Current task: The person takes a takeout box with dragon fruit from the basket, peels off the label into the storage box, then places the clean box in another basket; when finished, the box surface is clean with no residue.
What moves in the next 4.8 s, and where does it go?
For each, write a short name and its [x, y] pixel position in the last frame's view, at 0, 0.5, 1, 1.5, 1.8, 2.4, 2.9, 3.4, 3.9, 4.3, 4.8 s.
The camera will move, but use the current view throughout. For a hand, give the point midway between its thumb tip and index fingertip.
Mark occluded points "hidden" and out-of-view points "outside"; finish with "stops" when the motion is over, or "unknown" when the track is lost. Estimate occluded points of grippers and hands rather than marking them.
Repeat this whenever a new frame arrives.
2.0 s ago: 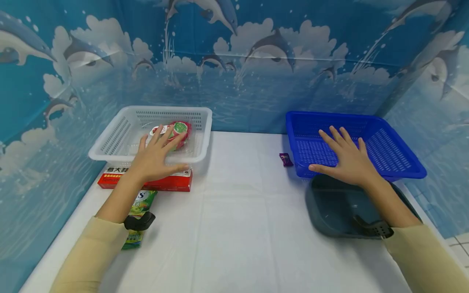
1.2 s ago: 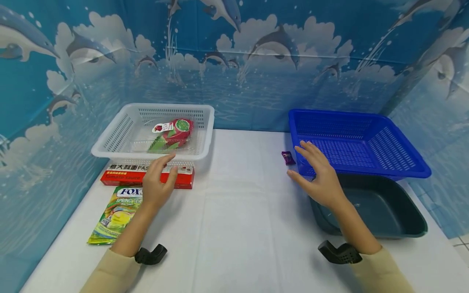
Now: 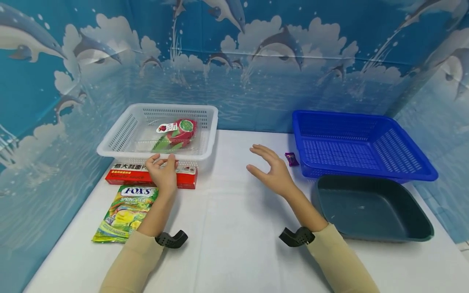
clear plastic takeout box with dragon fruit: [170, 135] [170, 135] [170, 135] [169, 135] [168, 134] [166, 135] [164, 136] [164, 136] [163, 131] [167, 126] [173, 118]
white and red fruit label: [167, 128] [167, 128] [167, 128] [167, 127] [166, 127] [164, 125] [163, 125] [162, 127] [162, 121] [167, 116] [172, 107]
right hand: [256, 158] [233, 142] [209, 135] [201, 129] [198, 128] [197, 128] [197, 121] [193, 127] [195, 122] [202, 117] [210, 108]

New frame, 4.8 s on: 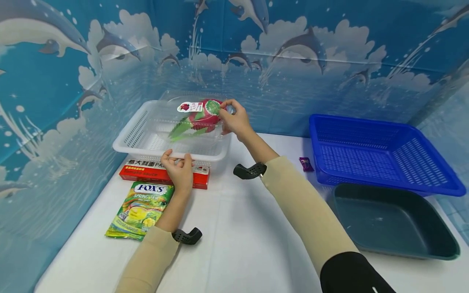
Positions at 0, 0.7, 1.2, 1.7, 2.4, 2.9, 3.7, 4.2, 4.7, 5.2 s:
clear plastic takeout box with dragon fruit: [190, 117] [209, 112] [227, 115] [249, 122] [268, 134] [274, 155] [271, 190] [266, 206] [264, 208] [264, 210]
white and red fruit label: [190, 107] [211, 102] [230, 105] [252, 111] [271, 123] [277, 144] [273, 181] [269, 198] [266, 201] [266, 202]
right hand: [227, 109] [250, 105] [272, 109] [296, 116] [318, 130] [326, 151] [324, 188] [317, 204] [312, 207] [311, 208]

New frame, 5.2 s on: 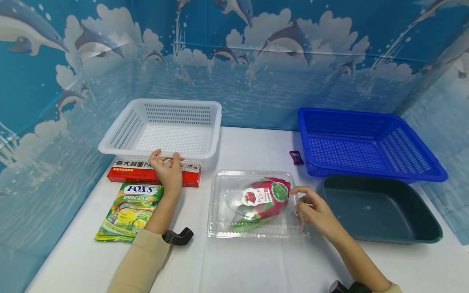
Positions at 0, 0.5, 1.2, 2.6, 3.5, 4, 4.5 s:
white and red fruit label: [257, 196] [257, 196] [257, 196] [255, 196] [274, 187] [295, 187] [315, 191]
left hand: [175, 151] [177, 151] [210, 176] [227, 196] stops
right hand: [301, 199] [302, 197] [284, 195] [272, 188] [294, 180] [317, 179] [337, 183]

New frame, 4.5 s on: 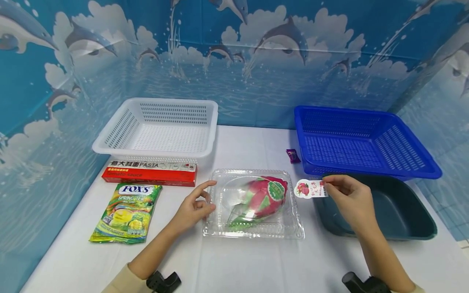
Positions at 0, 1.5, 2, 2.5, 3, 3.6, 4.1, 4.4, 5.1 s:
clear plastic takeout box with dragon fruit: [252, 203] [252, 203] [252, 203] [253, 203] [252, 204] [251, 207] [251, 205] [253, 198] [265, 166]
white and red fruit label: [311, 189] [340, 206] [340, 208] stops
left hand: [223, 195] [223, 195] [224, 198] [225, 200] [221, 202] [220, 202] [218, 199] [218, 191] [229, 159]
right hand: [333, 181] [358, 196] [358, 199] [359, 197] [360, 195] [368, 188] [377, 178] [380, 172] [380, 166]

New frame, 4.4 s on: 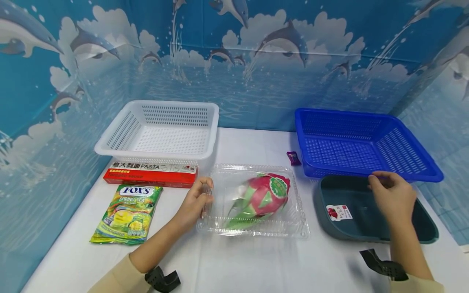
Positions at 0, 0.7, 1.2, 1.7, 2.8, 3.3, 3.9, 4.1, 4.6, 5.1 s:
clear plastic takeout box with dragon fruit: [253, 200] [265, 168] [280, 151] [292, 135] [354, 109] [356, 126] [345, 145] [345, 145] [346, 147] [350, 146]
left hand: [218, 193] [229, 161] [243, 143] [253, 128] [311, 95] [326, 111] [333, 128] [333, 130] [337, 132] [342, 129]

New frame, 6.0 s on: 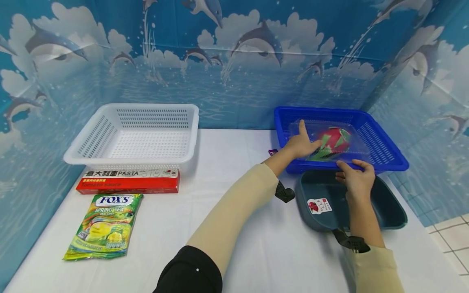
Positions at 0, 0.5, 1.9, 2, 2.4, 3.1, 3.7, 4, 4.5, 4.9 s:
left hand: [318, 130] [316, 129] [273, 143] [264, 148] [220, 162] [219, 172] [213, 168] unknown
right hand: [355, 160] [355, 160] [353, 160] [355, 159] [355, 152] [283, 172] stops

